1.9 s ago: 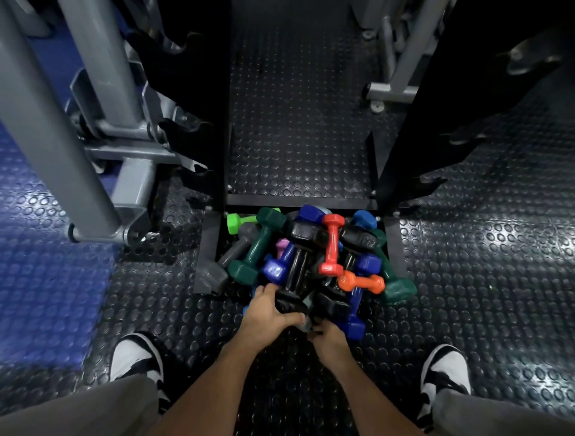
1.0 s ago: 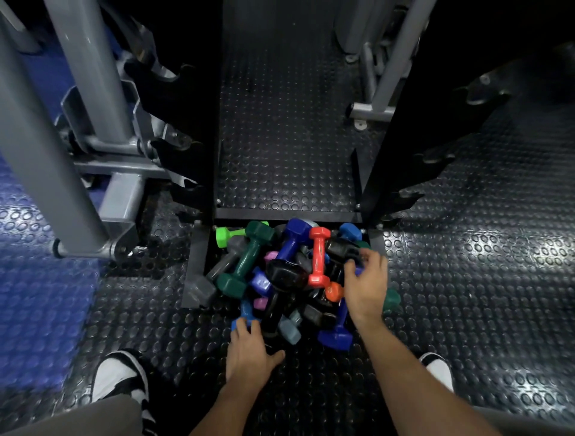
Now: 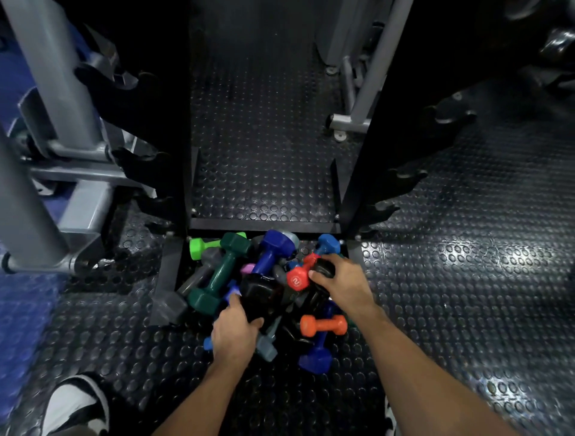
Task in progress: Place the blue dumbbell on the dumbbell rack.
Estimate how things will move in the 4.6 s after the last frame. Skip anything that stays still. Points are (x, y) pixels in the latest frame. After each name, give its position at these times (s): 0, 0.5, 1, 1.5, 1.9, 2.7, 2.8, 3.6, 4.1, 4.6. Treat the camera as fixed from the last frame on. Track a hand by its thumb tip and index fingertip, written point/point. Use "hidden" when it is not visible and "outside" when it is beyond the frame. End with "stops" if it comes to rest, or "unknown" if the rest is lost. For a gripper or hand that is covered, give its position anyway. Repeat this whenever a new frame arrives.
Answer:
blue dumbbell: (316, 253) (316, 253) (316, 253) (316, 253) (316, 253) (304, 255) (305, 253) (308, 250) (303, 243) (299, 239)
black dumbbell: (256, 310) (255, 311) (254, 312) (259, 342) (253, 354) stops
black dumbbell: (310, 298) (315, 313) (315, 312) (315, 306) (319, 304) stops
small orange dumbbell: (323, 325) (345, 370) (341, 377) stops
left hand: (261, 317)/(239, 302) (260, 328)/(242, 322) (260, 334)/(246, 320) (268, 371)/(256, 351) (256, 370)/(242, 352) (279, 270)/(266, 239) (276, 277)/(269, 237) (254, 282)/(267, 240) stops
right hand: (308, 273)/(319, 261) (317, 292)/(335, 270) (317, 291)/(334, 270) (329, 253)/(330, 265) (324, 254)/(323, 258) (308, 242)/(314, 243) (311, 244)/(315, 244) (320, 246)/(331, 234) (312, 241)/(317, 231) (298, 235)/(306, 223)

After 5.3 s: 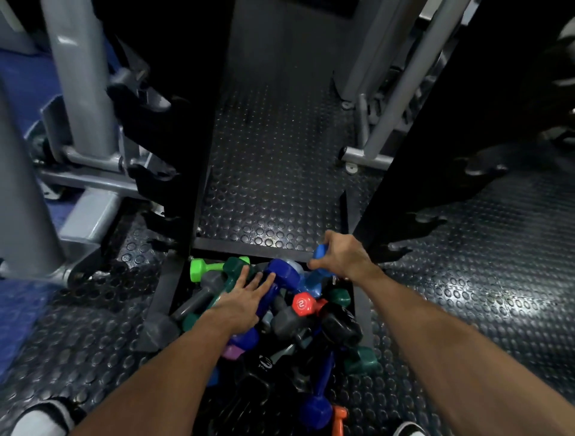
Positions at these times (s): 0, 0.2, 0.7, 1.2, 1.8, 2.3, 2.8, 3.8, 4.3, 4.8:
blue dumbbell: (316, 270) (321, 264) (307, 229) outside hidden hidden hidden hidden hidden outside
left hand: (254, 316)/(271, 270) (265, 303)/(261, 263) (297, 294)/(280, 230) (252, 204)/(220, 113) unknown
right hand: (308, 266)/(325, 250) (314, 262)/(332, 240) (310, 198)/(344, 187) unknown

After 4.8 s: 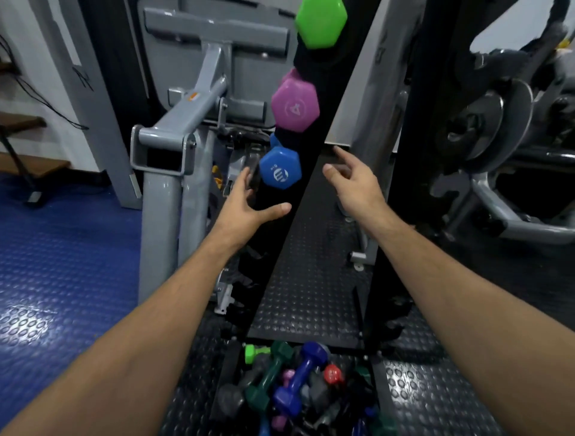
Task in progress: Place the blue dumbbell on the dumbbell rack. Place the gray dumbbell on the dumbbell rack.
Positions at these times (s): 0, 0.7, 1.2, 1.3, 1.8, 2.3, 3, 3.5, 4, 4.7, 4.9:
gray dumbbell: (317, 387) (317, 387) (317, 387) (317, 387) (317, 387) (317, 387) (309, 383) (316, 387) (317, 389) (327, 389) (333, 384)
large navy dumbbell: (300, 378) (300, 378) (300, 378) (304, 374) (304, 369) (302, 370) (301, 368) (305, 373) (311, 376) (313, 375) (308, 361)
small red dumbbell: (333, 375) (333, 375) (333, 375) (336, 371) (338, 362) (340, 355) stops
left hand: (290, 206)/(250, 170) (286, 342)/(267, 334) (293, 400)/(275, 385) (294, 404)/(278, 391) (301, 389)/(297, 376) (295, 385)/(300, 373) (292, 388)/(294, 374) (294, 396)/(295, 378) (304, 396)/(297, 369) (309, 385)/(300, 370) (307, 372)/(297, 367)
right hand: (325, 165)/(335, 147) (328, 344)/(329, 332) (334, 384)/(332, 379) (332, 389)/(330, 389) (320, 390)/(318, 377) (315, 393)/(307, 382) (313, 402)/(312, 387) (305, 405)/(309, 388) (307, 408)/(315, 395) (319, 411)/(327, 398) (330, 419)/(333, 403)

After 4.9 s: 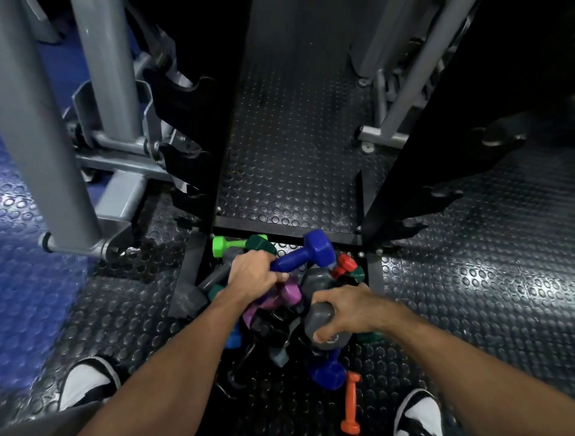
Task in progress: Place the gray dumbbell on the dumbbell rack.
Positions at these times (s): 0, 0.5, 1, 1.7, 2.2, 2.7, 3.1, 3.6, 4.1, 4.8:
gray dumbbell: (322, 304) (319, 301) (321, 301) (324, 272) (263, 202) hidden hidden hidden hidden hidden
large navy dumbbell: (289, 261) (295, 248) (292, 249) (288, 254) stops
left hand: (287, 273)/(276, 266) (295, 254)/(293, 252) (298, 257)/(293, 248) (306, 231)/(302, 241) (232, 158)/(239, 172) unknown
right hand: (312, 337)/(318, 315) (310, 353)/(312, 324) (314, 343)/(319, 323) (360, 311)/(330, 281) (336, 241)/(334, 157) unknown

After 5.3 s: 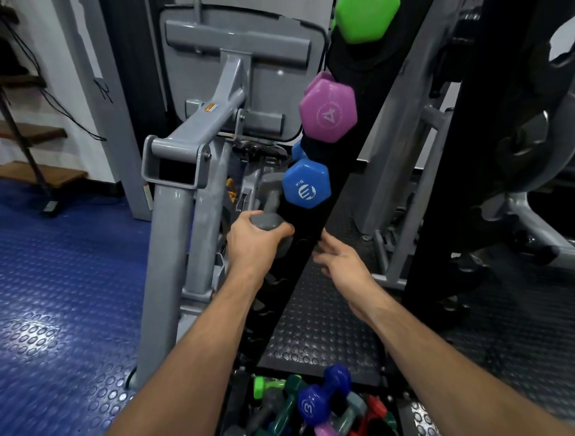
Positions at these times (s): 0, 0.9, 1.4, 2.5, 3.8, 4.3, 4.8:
gray dumbbell: (270, 211) (287, 231) (289, 237) (291, 238) (256, 198) (237, 229) (257, 250)
left hand: (294, 225)/(269, 217) (309, 265)/(283, 198) (305, 266)/(268, 198) (321, 268)/(290, 225) (266, 215)/(246, 207) (259, 258)/(230, 244) (273, 293)/(251, 263)
right hand: (316, 259)/(313, 226) (326, 271)/(314, 230) (328, 275)/(316, 232) (323, 264)/(318, 224) (330, 267)/(319, 226) (332, 271)/(317, 227) (331, 277)/(319, 230)

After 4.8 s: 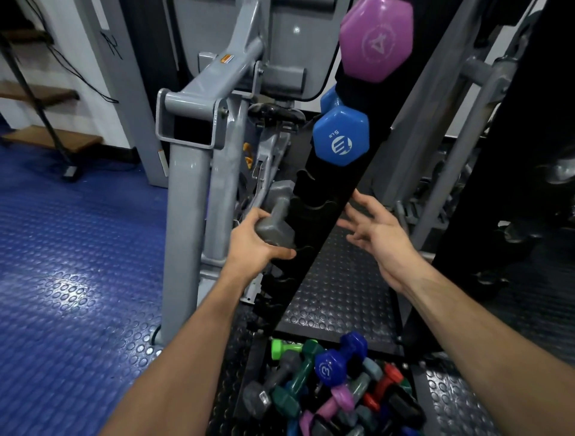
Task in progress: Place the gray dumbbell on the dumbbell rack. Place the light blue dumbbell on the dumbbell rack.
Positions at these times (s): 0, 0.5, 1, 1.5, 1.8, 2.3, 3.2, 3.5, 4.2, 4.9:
gray dumbbell: (279, 214) (294, 240) (291, 250) stops
light blue dumbbell: (361, 384) (361, 384) (361, 384) (361, 384) (361, 384) (365, 374) (374, 383) (373, 385) (376, 367) (359, 305)
left hand: (296, 259)/(273, 227) (304, 271)/(278, 188) (313, 278)/(266, 235) (357, 386)/(351, 370) (375, 395)/(370, 384) (361, 389)/(359, 385) (365, 398)/(362, 385) (367, 399)/(364, 381) (383, 390)/(373, 369) (366, 369)/(363, 313)
right hand: (361, 243)/(348, 193) (357, 243)/(347, 191) (354, 253)/(346, 218) (381, 360)/(375, 356) (376, 363)/(372, 352) (366, 377)/(375, 374) (377, 389)/(382, 365) (371, 396)/(376, 365) (379, 378)/(377, 334) (354, 260)/(369, 255)

